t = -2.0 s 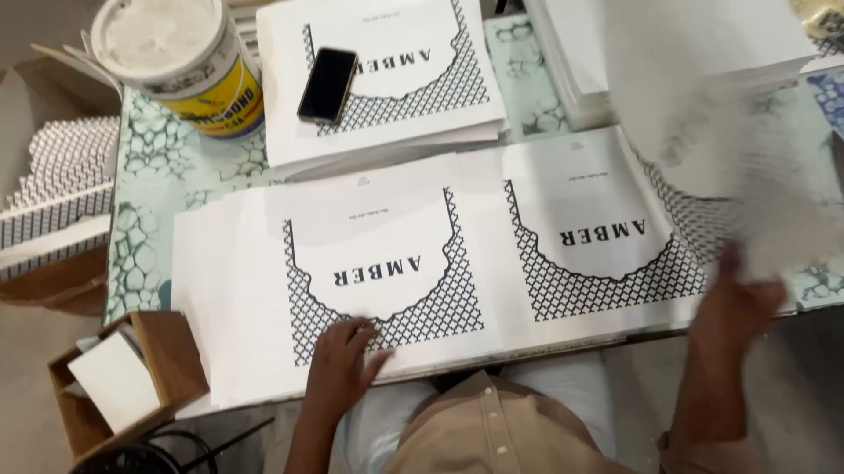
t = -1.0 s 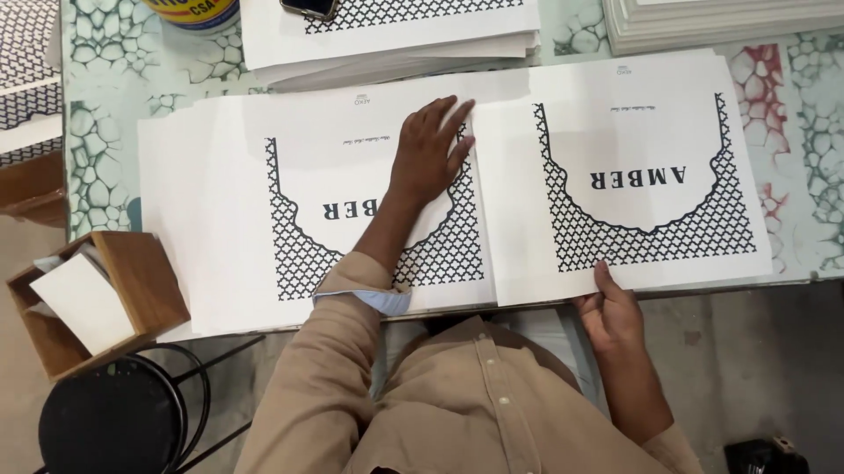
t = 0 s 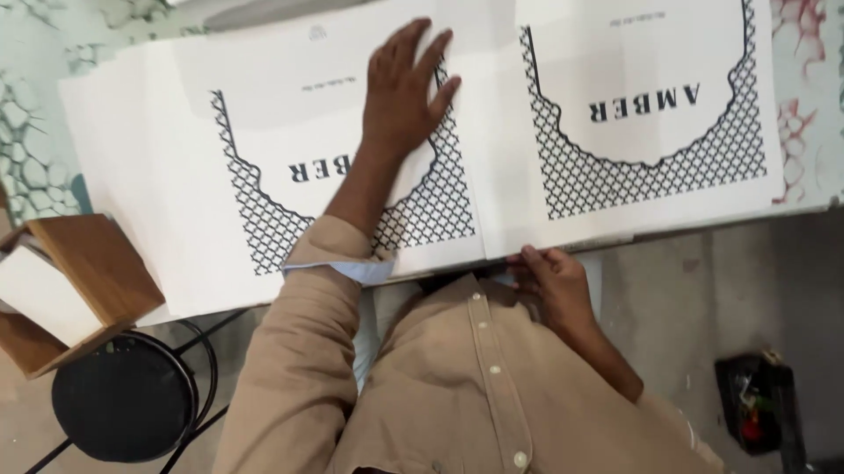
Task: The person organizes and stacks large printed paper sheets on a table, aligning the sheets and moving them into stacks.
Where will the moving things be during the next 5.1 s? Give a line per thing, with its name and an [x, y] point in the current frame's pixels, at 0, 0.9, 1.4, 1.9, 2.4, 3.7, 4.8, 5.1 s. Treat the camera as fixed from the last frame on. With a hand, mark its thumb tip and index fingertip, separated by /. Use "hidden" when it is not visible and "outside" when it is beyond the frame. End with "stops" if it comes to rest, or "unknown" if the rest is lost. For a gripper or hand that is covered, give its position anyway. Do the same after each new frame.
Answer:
white AMBER printed sheet: [622, 112] [616, 123] [614, 126] [616, 126] [621, 124] [672, 117] stops
left hand: [455, 80]/[444, 31] [451, 75]/[436, 40] [451, 78]/[436, 48] [450, 78]/[435, 48] [451, 74]/[436, 43] [444, 48]/outside outside outside
right hand: [529, 249]/[519, 257] [519, 244]/[514, 253] [518, 248]/[515, 258] [517, 248]/[515, 257] [484, 259]/[490, 234] [489, 263]/[485, 243] [510, 240]/[503, 227] [503, 240]/[496, 226]

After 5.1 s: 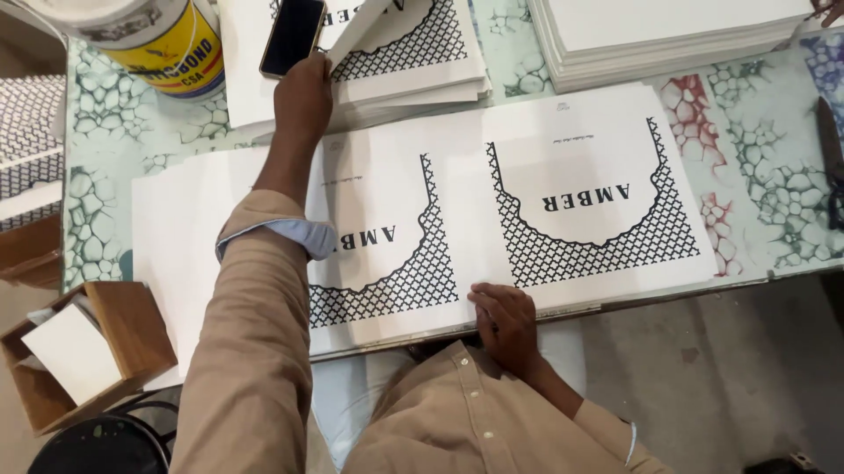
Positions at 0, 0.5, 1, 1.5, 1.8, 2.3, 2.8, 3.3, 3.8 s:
white AMBER printed sheet: [363, 26] [197, 42] [389, 261] [335, 241] [336, 243] [320, 241] stops
white AMBER printed sheet: hidden hidden hidden hidden outside outside outside outside [621, 31]
left hand: [326, 65]/[325, 69] [52, 23]/outside [385, 378]/[395, 347] [353, 352]/[354, 327] [377, 323]/[367, 301] [447, 205]/[448, 183] [453, 209]/[444, 184] [447, 202]/[442, 181] [443, 214]/[439, 192]
right hand: [481, 309]/[473, 295] [482, 306]/[474, 294] [504, 273]/[504, 262] [455, 246]/[474, 206] [450, 252]/[469, 211] [449, 254]/[469, 214] [462, 240]/[463, 220] [477, 224]/[480, 207] [642, 104]/[642, 95]

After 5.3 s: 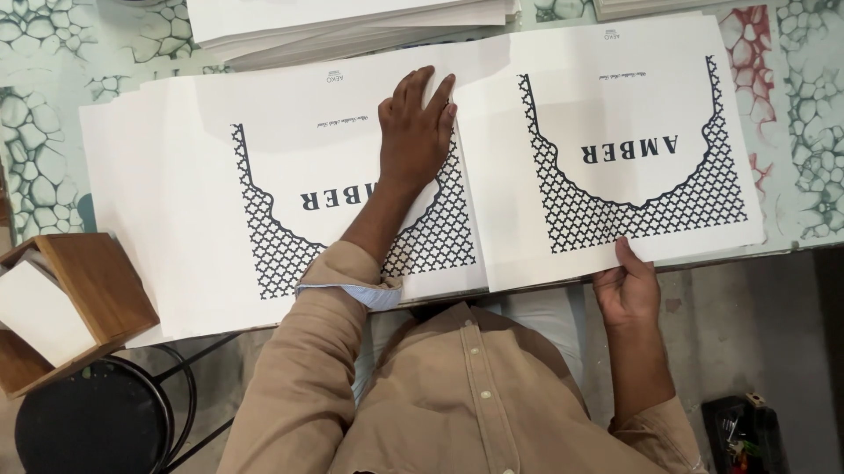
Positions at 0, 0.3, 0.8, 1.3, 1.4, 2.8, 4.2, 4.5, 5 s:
right hand: [621, 243]/[629, 225] [621, 241]/[628, 222] [624, 238]/[625, 222] [617, 249]/[606, 240] [572, 267]/[557, 265] [492, 293]/[493, 272] stops

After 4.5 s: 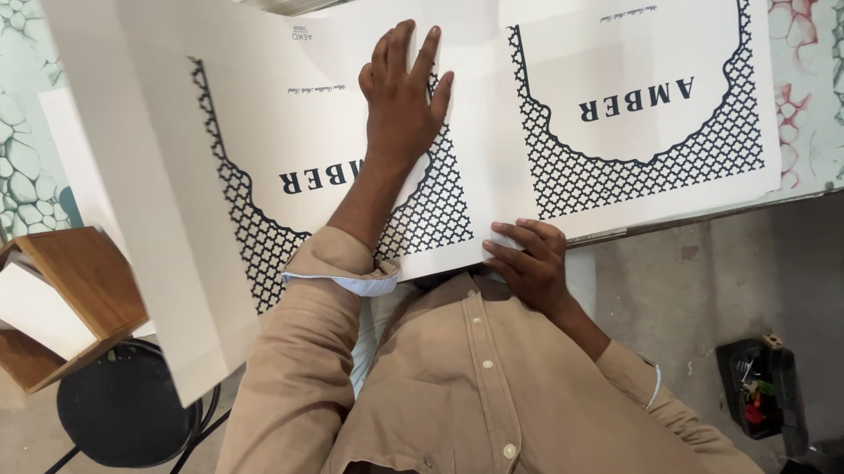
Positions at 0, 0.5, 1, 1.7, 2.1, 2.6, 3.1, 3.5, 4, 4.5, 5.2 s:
white AMBER printed sheet: outside outside outside outside outside outside outside outside outside outside [258, 203]
left hand: [447, 79]/[432, 30] [447, 83]/[432, 36] [472, 171]/[434, 107] [260, 46]/[227, 16] outside outside outside outside outside [186, 198]/[177, 173] [329, 276]/[316, 240]
right hand: [489, 257]/[487, 244] [489, 261]/[488, 247] [489, 257]/[488, 238] [457, 267]/[448, 210] [455, 268]/[453, 213] [454, 268]/[452, 212] [456, 265]/[455, 209] [455, 266]/[453, 212] [458, 268]/[455, 212] [460, 265]/[457, 209] [440, 219]/[453, 160]

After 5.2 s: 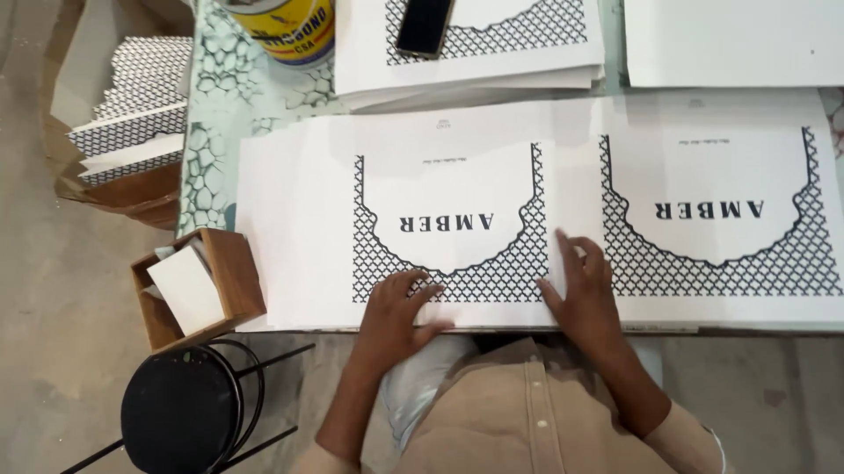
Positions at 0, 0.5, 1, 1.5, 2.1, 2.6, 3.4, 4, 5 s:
white AMBER printed sheet: [732, 39] [732, 39] [732, 39] [732, 39] [732, 46] [744, 167] [690, 200] [683, 196] [672, 188]
left hand: [435, 311]/[434, 277] [103, 30]/[43, 28] [360, 130]/[343, 116] [539, 173]/[540, 152] [533, 168]/[531, 138] [516, 168]/[515, 140] [527, 156]/[529, 130] [529, 153]/[529, 125] [530, 152]/[524, 114]
right hand: [540, 283]/[561, 234] [537, 289]/[546, 247] [526, 298]/[545, 242] [592, 237]/[603, 201] [796, 157]/[786, 140] [687, 265]/[698, 249] [656, 296]/[655, 282] [660, 292]/[649, 281] [586, 312]/[576, 322]

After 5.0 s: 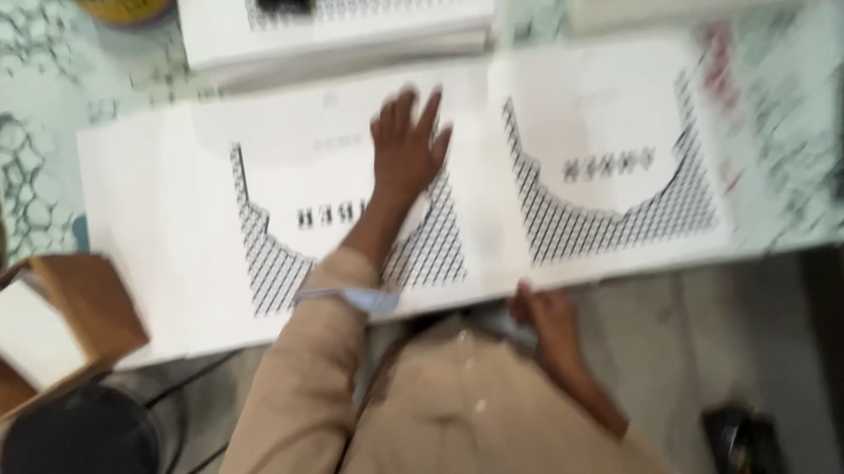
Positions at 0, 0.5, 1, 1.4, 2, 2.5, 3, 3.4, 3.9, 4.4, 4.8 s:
left hand: [448, 134]/[436, 94] [444, 144]/[429, 108] [438, 144]/[424, 109] [452, 148]/[437, 109] [450, 144]/[440, 108] [451, 146]/[442, 112] [450, 145]/[441, 112] [450, 149]/[441, 116] [447, 150]/[440, 113] [450, 149]/[444, 113] [454, 148]/[436, 104]
right hand: [526, 287]/[518, 297] [521, 289]/[511, 301] [514, 274]/[507, 280] [568, 275]/[577, 192] [498, 312]/[492, 272] [497, 309]/[493, 284] [494, 310]/[491, 286] stops

